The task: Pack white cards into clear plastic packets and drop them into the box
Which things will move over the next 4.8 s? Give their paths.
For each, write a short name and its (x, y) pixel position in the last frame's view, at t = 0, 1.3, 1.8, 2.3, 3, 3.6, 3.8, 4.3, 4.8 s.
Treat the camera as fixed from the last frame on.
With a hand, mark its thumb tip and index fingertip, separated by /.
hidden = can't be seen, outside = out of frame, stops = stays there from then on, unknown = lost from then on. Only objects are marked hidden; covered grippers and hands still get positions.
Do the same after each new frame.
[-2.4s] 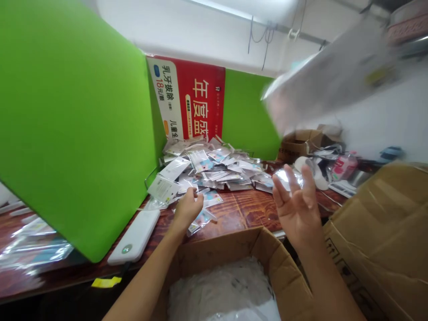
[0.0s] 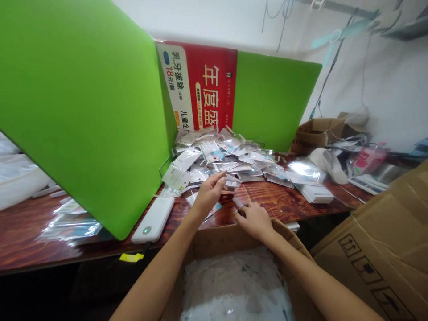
clear packet with printed white card: (227, 183) (223, 186) (254, 198) (244, 200) (241, 196) (235, 197) (237, 198) (242, 201) (240, 203)
left hand: (225, 178)/(227, 172) (214, 173)/(219, 167) (250, 195)/(260, 185) (239, 187)/(232, 172) (234, 202)/(244, 188) (230, 200)/(239, 186) (229, 198)/(239, 185) (235, 198)/(244, 188) (237, 198)/(246, 187)
right hand: (235, 212)/(237, 214) (238, 213)/(235, 212) (245, 201)/(242, 198) (255, 197)/(252, 196) (255, 199)/(253, 200) (248, 212)/(242, 197) (248, 211)/(243, 198) (249, 210)/(244, 198) (249, 214)/(242, 200)

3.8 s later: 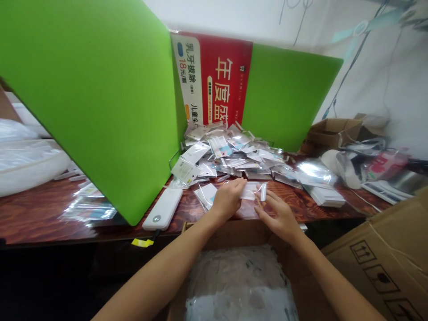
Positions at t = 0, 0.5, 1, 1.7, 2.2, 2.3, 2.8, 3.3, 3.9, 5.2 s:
clear packet with printed white card: (251, 193) (255, 197) (257, 198) (264, 200) (261, 229) (257, 238) (254, 249) (255, 243) (254, 226) (250, 209)
left hand: (237, 193)/(248, 182) (243, 194)/(253, 185) (245, 194)/(255, 184) (269, 206)/(277, 198) (262, 201)/(271, 196) (260, 206)/(267, 204) (258, 214)/(263, 218) (258, 211)/(268, 212) (253, 199)/(262, 191) (247, 184)/(251, 181)
right hand: (257, 207)/(252, 194) (257, 207)/(253, 195) (258, 210)/(252, 196) (274, 202)/(271, 192) (267, 201)/(263, 195) (265, 203)/(261, 196) (262, 206)/(262, 212) (268, 202)/(265, 205) (284, 193)/(282, 195) (269, 194)/(267, 195)

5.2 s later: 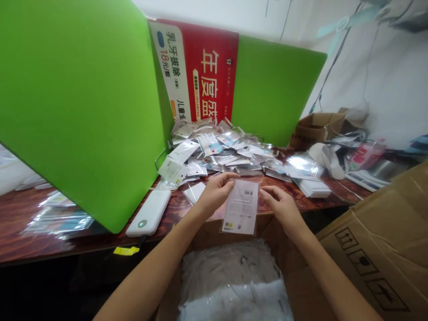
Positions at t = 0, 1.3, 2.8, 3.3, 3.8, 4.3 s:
clear packet with printed white card: (241, 207) (246, 214) (255, 243) outside hidden hidden
left hand: (236, 182)/(241, 178) (242, 186)/(245, 188) (252, 234)/(256, 196) (215, 175)/(215, 172) (237, 183)/(228, 186) (216, 175)/(216, 173)
right hand: (259, 190)/(257, 191) (270, 194)/(265, 193) (255, 218)/(258, 222) (339, 185)/(318, 161) (247, 198)/(238, 199) (231, 212)/(226, 217)

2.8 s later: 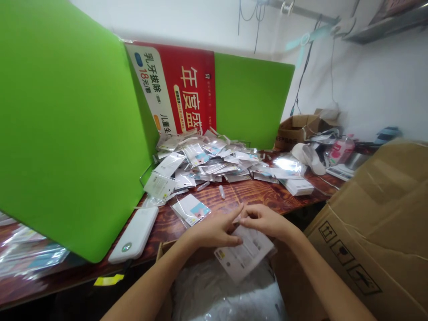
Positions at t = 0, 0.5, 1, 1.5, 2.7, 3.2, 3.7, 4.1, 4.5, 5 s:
clear packet with printed white card: (243, 251) (346, 57) hidden hidden hidden hidden hidden hidden hidden hidden
clear packet with white and blue card: (191, 210) (191, 210) (191, 210) (191, 210) (184, 205) (222, 209) stops
small white tube: (222, 192) (222, 192) (220, 190) hidden (245, 200) (253, 197) (238, 210) (238, 211) (238, 212) (232, 214)
left hand: (240, 242)/(243, 202) (201, 186)/(202, 183) (225, 191)/(217, 194) (204, 185)/(205, 183) (218, 201)/(216, 204) (214, 202)/(215, 208) (219, 203)/(211, 206) (223, 208)/(217, 210) (224, 207)/(218, 213) (226, 208)/(222, 211)
right hand: (241, 224)/(245, 228) (304, 185)/(287, 165) (229, 206)/(224, 208) (217, 222)/(213, 228) (237, 202)/(238, 205) (248, 201)/(250, 204) (236, 213)/(238, 216) (234, 216)/(235, 215) (233, 216)/(234, 217) (229, 218)/(229, 219)

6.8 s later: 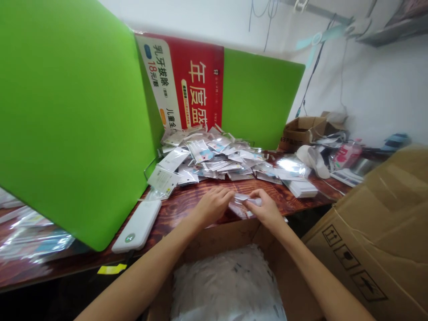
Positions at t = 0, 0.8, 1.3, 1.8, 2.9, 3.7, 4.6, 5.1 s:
clear packet with printed white card: (174, 160) (174, 160) (174, 160) (174, 160) (169, 163) (163, 165) (209, 189) (221, 197)
small white tube: hidden hidden hidden hidden hidden (226, 233) (227, 214) hidden
left hand: (227, 200)/(234, 198) (228, 205)/(232, 204) (232, 208)/(233, 209) (229, 207)/(233, 205) (172, 186)/(161, 178) (163, 170)/(165, 171) (201, 179)/(202, 186) (213, 188)/(213, 192)
right hand: (245, 201)/(249, 198) (243, 204)/(244, 206) (245, 205)/(244, 210) (242, 205)/(236, 203) (247, 197)/(248, 195) (219, 222)/(225, 222) (228, 209)/(230, 199) (241, 204)/(239, 192)

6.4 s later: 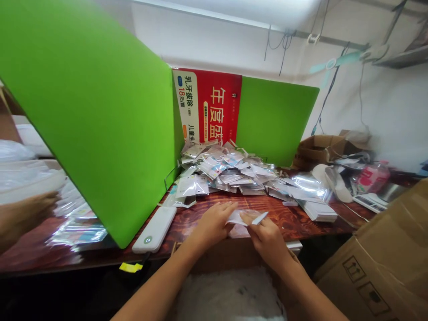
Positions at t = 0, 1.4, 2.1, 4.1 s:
clear packet with printed white card: (241, 219) (241, 219) (243, 216) (237, 230)
left hand: (231, 224)/(240, 207) (225, 219)/(237, 203) (245, 226)/(253, 221) (232, 207)/(234, 201)
right hand: (251, 225)/(238, 214) (240, 229)/(234, 211) (252, 222)/(248, 212) (305, 205)/(301, 207)

